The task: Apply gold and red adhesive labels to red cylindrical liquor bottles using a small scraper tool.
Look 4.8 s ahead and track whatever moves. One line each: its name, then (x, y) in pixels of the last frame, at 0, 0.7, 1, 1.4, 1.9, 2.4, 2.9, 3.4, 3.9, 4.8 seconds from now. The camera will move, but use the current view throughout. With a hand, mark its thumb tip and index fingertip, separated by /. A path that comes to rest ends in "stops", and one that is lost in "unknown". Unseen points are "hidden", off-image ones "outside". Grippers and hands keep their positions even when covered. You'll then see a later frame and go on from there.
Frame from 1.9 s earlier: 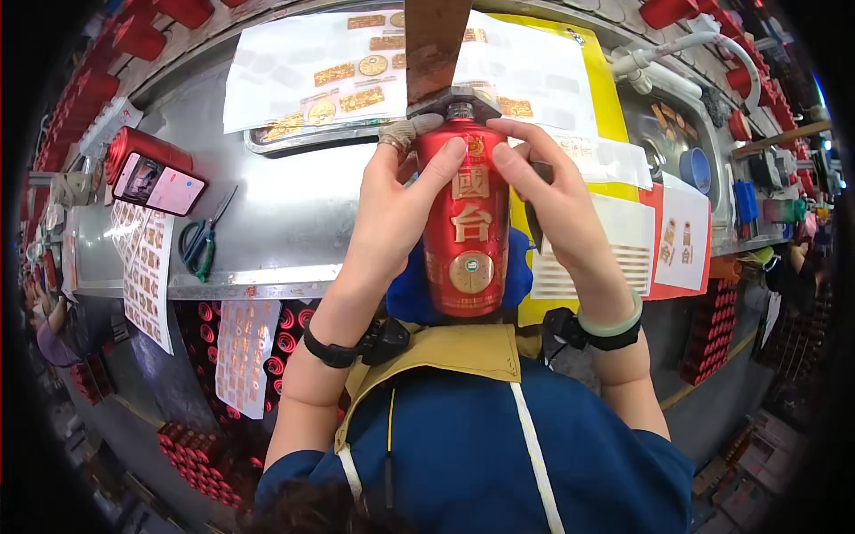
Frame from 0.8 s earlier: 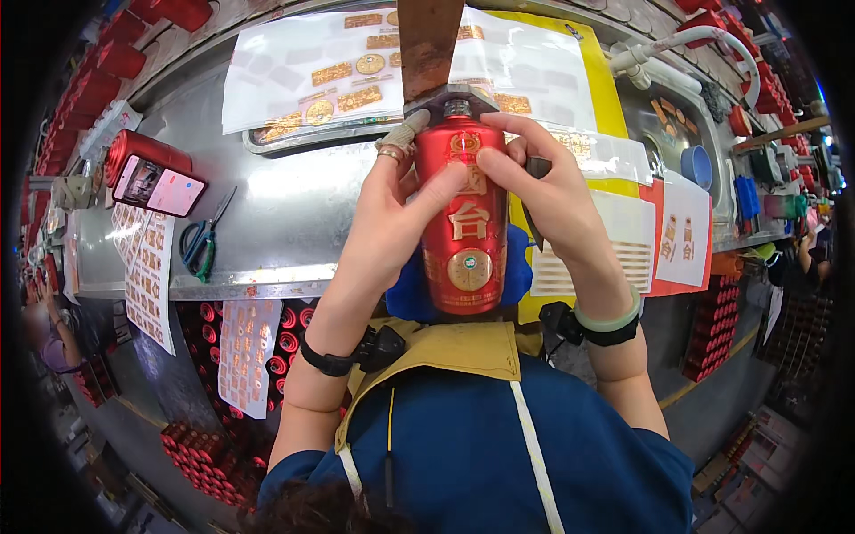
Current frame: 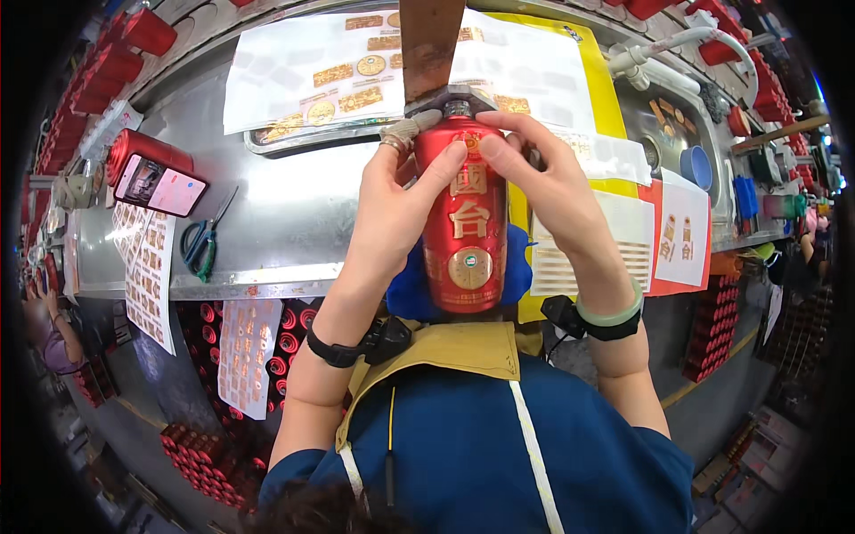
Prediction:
small dark scraper: (528, 154) (469, 128) (540, 135) (548, 175) (535, 171) (547, 144) (458, 171) (475, 168) (460, 222) (584, 142)
left hand: (462, 148)/(440, 120) (390, 138)/(426, 134) (438, 160)/(444, 144) (488, 203)/(443, 153) (478, 212)/(441, 153) (459, 203)/(429, 147) (436, 195)/(427, 151) (408, 175)/(435, 159) (413, 179)/(431, 160) (458, 200)/(463, 139)
right hand: (482, 148)/(480, 125) (509, 120)/(476, 97) (557, 125)/(534, 100) (505, 165)/(504, 144) (530, 165)/(537, 114) (552, 152)/(544, 121) (502, 184)/(484, 169) (512, 189)/(497, 184) (503, 228)/(481, 223) (582, 142)/(587, 114)

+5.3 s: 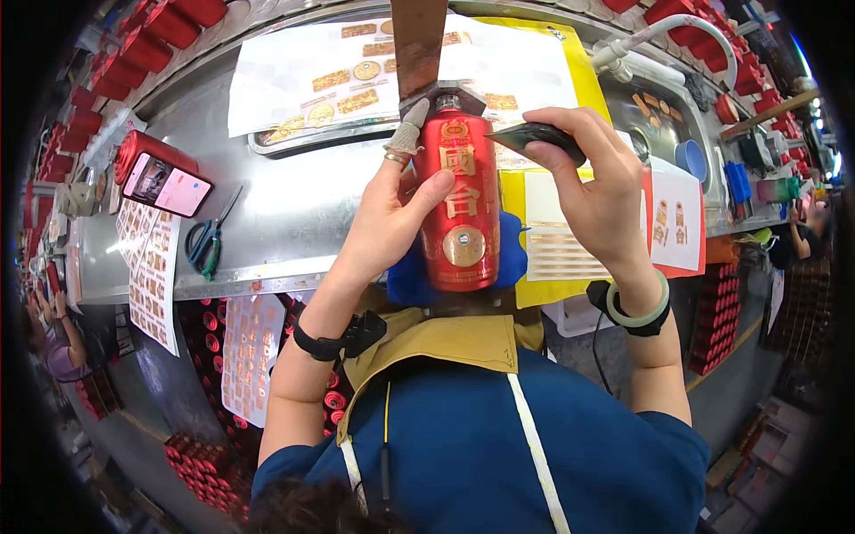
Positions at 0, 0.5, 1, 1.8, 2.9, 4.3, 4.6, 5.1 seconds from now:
small dark scraper: (537, 140) hidden hidden (568, 157) hidden (388, 263) (449, 137) (544, 121)
left hand: (450, 178)/(421, 120) (405, 167)/(411, 128) (360, 165)/(411, 147) (487, 290)/(474, 201) (364, 174)/(359, 127) (248, 132)/(303, 90) (256, 146)/(310, 107) (282, 170)/(338, 136)
right hand: (536, 146)/(538, 120) (467, 229)/(449, 222) (484, 248)/(467, 247) (570, 160)/(577, 140) (436, 242)/(419, 232) (407, 275)/(389, 257) (467, 147)/(458, 142) (467, 176)/(451, 169)

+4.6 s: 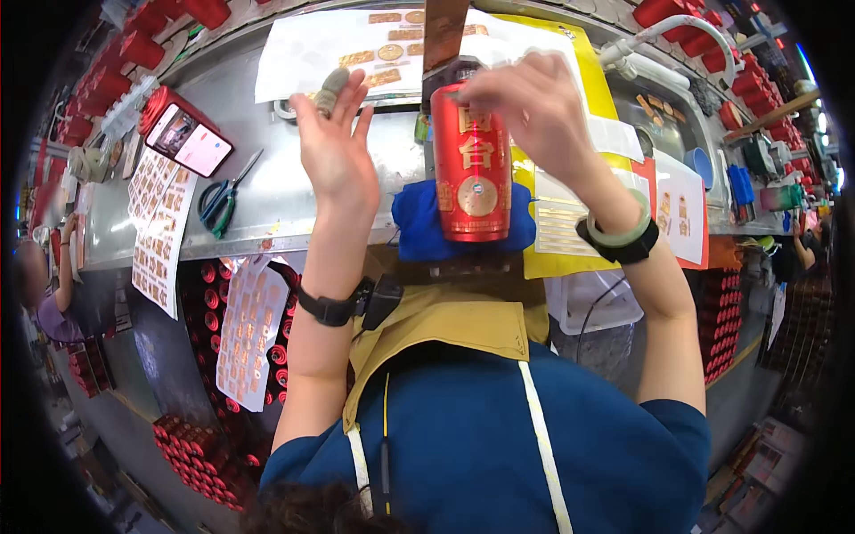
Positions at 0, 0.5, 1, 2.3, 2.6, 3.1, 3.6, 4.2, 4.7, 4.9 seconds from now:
small dark scraper: (468, 100) (552, 93) (620, 95) (553, 248) (555, 247) (565, 249) (547, 247) stops
left hand: (288, 99)/(340, 73) (309, 123)/(363, 101) (459, 249)/(414, 156) (465, 235)/(439, 165) (472, 246)/(436, 169) (458, 239)/(457, 213) (453, 234)/(428, 176) (458, 238)/(427, 180) (459, 239)/(426, 182) (460, 254)/(460, 238)
right hand: (483, 111)/(476, 104) (482, 135)/(468, 126) (593, 74)/(606, 81) (509, 245)/(515, 241) (511, 247)/(516, 244) (519, 243)/(521, 243) (498, 243)/(504, 245) stops

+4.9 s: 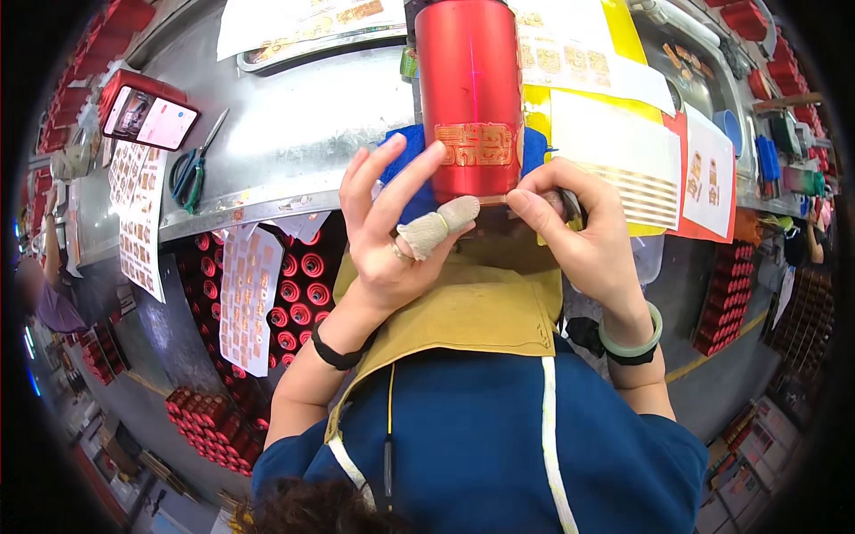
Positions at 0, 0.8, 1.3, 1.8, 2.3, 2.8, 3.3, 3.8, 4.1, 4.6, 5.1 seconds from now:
left hand: (459, 216)/(457, 198) (460, 196)/(464, 190) (469, 192)/(463, 172) (464, 198)/(476, 186) (448, 199)/(471, 185) (446, 197)/(427, 154) (455, 196)/(455, 183) (454, 190)/(457, 183) (466, 196)/(473, 191) (458, 197)/(466, 179) (461, 198)/(454, 173)
right hand: (512, 203)/(521, 203) (524, 198)/(532, 199) (522, 195)/(532, 197) (529, 194)/(538, 198) (527, 194)/(537, 197) (522, 196)/(532, 199) (522, 196)/(530, 200) (522, 194)/(531, 197) (523, 193)/(532, 196) (519, 193)/(530, 195) (510, 194)/(525, 197)

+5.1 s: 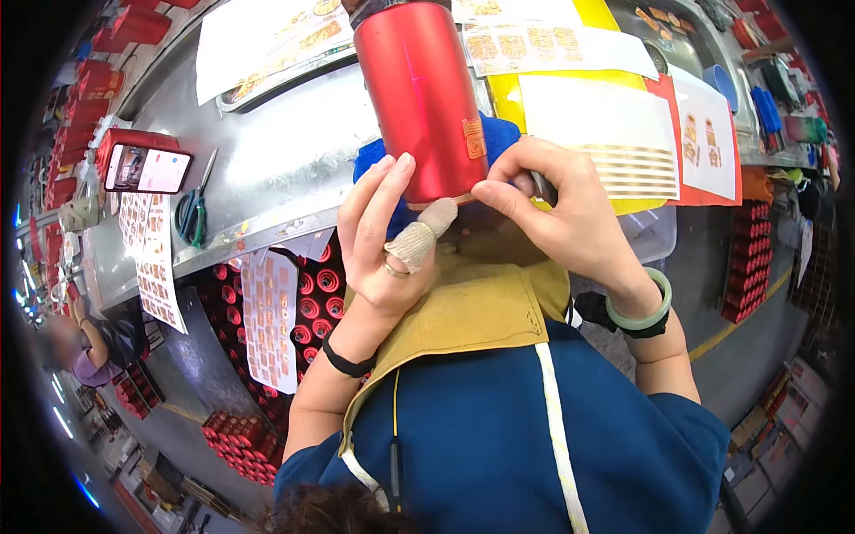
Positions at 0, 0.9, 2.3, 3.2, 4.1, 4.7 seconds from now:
small dark scraper: (541, 187) (539, 182) (488, 199) (485, 203) stops
thin gold strip label: (460, 199) (465, 195) (435, 197) (455, 193) (430, 199) (431, 199)
left hand: (436, 201)/(417, 180) (434, 205)/(426, 180) (413, 195)/(391, 134) (424, 184)/(460, 114) (422, 193)/(387, 129) (420, 198)/(379, 135)
right hand: (484, 190)/(501, 190) (506, 179)/(514, 163) (511, 228)/(497, 216) (520, 213)/(503, 205) (511, 226)/(494, 216) (509, 222)/(494, 212)

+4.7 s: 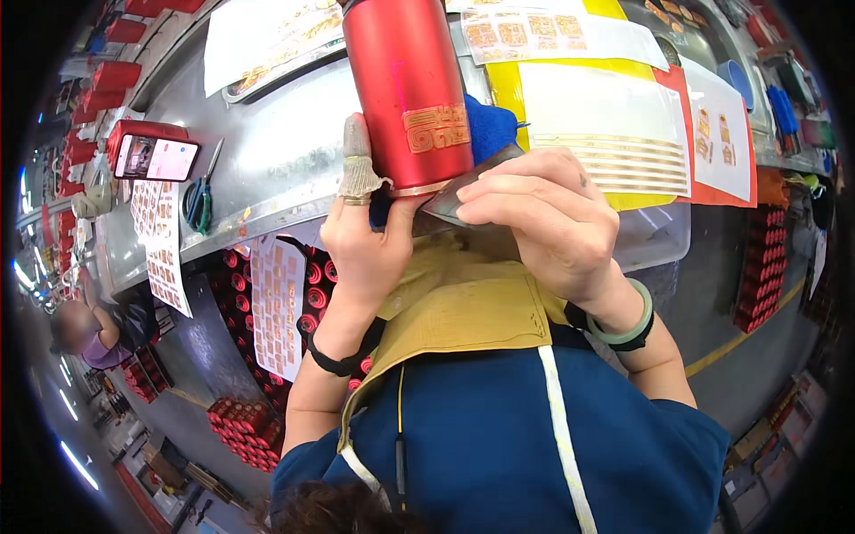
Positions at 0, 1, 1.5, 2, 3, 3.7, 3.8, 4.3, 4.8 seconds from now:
small dark scraper: (468, 188) (457, 215) (562, 150) (549, 155) (526, 212) outside outside (599, 62) (655, 54)
thin gold strip label: (423, 188) (438, 191) (444, 191) (433, 192) (425, 192) (426, 189) (425, 191) (434, 198) (434, 200)
small square gold text label: (570, 32) (570, 32) (570, 32) (570, 32) (570, 32) (570, 32) (570, 32) (570, 32) (635, 46)
left hand: (414, 187)/(369, 124) (424, 183)/(379, 118) (409, 194)/(397, 174) (419, 196)/(451, 181) (440, 190)/(378, 109) (448, 179)/(362, 87) (446, 182)/(362, 89) (434, 183)/(366, 99) (427, 183)/(368, 100)
right hand: (499, 212)/(480, 200) (508, 219)/(482, 213) (559, 160)/(566, 135) (550, 164)/(559, 135) (541, 234)/(524, 142) outside outside (577, 69)/(570, 36) (651, 55)/(644, 44)

